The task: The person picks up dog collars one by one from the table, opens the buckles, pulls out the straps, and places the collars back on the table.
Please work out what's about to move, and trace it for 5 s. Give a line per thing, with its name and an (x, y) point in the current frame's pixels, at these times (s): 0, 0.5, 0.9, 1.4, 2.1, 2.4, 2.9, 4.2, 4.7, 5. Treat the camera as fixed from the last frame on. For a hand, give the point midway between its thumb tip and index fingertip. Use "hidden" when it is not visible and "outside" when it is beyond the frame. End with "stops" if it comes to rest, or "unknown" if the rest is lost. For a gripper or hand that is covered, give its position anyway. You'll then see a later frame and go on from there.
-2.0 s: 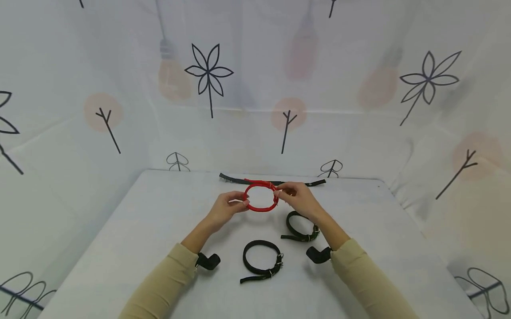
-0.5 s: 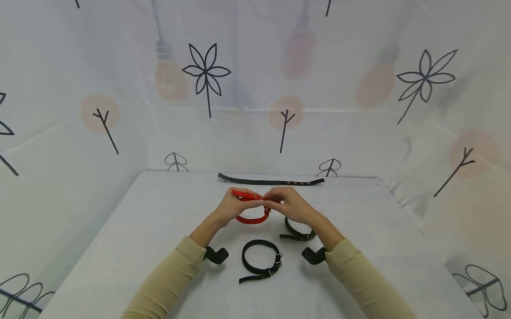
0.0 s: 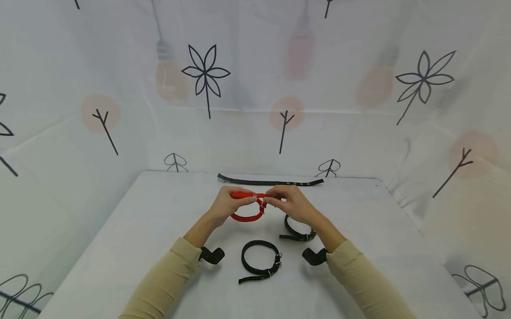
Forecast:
red dog collar: (248, 206) (249, 207) (249, 207) (250, 204) (253, 199) (254, 197) (258, 196) stops
right hand: (271, 201) (270, 202) (273, 200) (275, 196) (281, 186) (286, 181) (284, 180) (271, 193) stops

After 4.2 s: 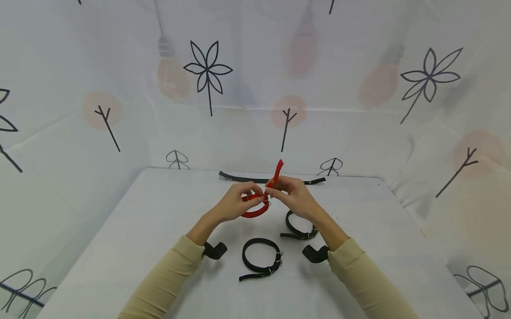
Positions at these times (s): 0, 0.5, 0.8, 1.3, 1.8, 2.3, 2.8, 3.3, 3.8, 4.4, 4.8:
left hand: (271, 200) (267, 197) (270, 190) (277, 197) (270, 191) (268, 187) (266, 191) (267, 191) (264, 188) (267, 191) (266, 192)

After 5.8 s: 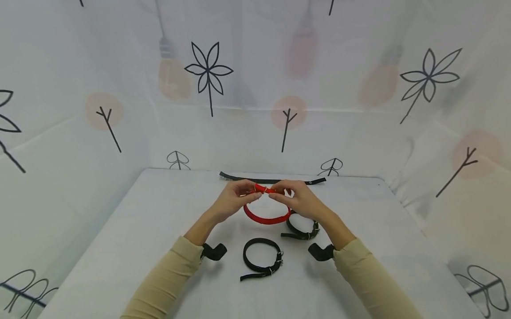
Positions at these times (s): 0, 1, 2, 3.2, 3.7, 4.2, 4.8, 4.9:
red dog collar: (267, 205) (266, 209) (265, 210) (275, 188) (274, 185) (274, 190) stops
left hand: (268, 194) (264, 190) (230, 184) (221, 185) (220, 182) (225, 183) stops
right hand: (276, 197) (281, 196) (316, 184) (331, 183) (325, 186) (323, 188) (328, 188) (331, 190)

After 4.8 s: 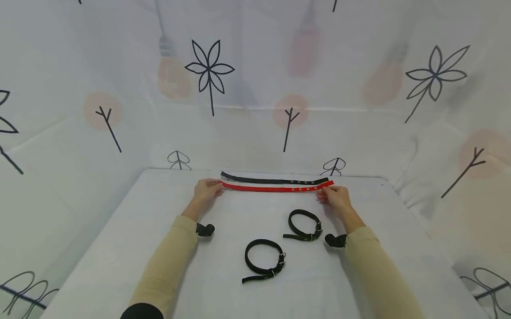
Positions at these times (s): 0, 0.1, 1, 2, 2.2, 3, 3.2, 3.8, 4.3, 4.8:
dark green dog collar: (304, 226) (304, 226) (304, 226) (304, 226) (304, 225) (289, 196) (286, 198) (287, 204) (284, 198) (284, 191)
left hand: (227, 184) (225, 185) (246, 198) (299, 217) (299, 218) (287, 201) (286, 205) (286, 216) (291, 219) (277, 195)
right hand: (331, 188) (334, 190) (334, 206) (325, 223) (323, 223) (309, 201) (308, 199) (303, 197) stops

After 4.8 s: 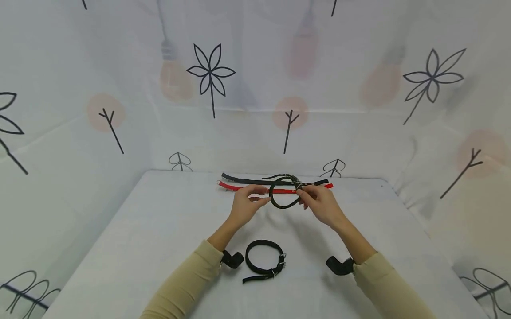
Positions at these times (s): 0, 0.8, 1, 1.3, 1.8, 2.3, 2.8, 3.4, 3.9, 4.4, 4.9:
dark green dog collar: (284, 191) (278, 192) (280, 196) (279, 200) (272, 203) (269, 206) (264, 202) (265, 201) (265, 205) (262, 200) (266, 197)
right hand: (304, 195) (302, 190) (299, 190) (298, 193) (289, 198) (285, 200) (289, 195) (291, 193) (284, 198) (293, 192) (298, 185)

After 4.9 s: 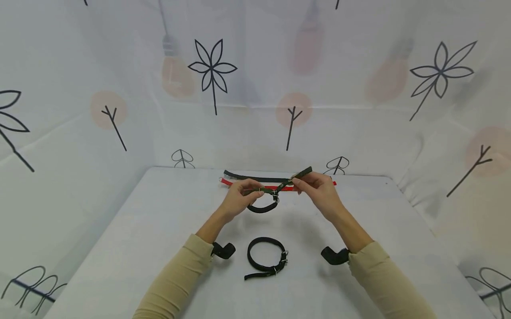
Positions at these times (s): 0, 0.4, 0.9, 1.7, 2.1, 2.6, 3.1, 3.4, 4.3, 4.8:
left hand: (270, 192) (277, 194) (276, 194) (278, 202) (276, 197) (277, 192) (279, 196) (272, 186) (264, 184) (267, 185)
right hand: (301, 183) (294, 184) (284, 189) (280, 191) (284, 187) (280, 186) (278, 183) (278, 192) (288, 193) (284, 193)

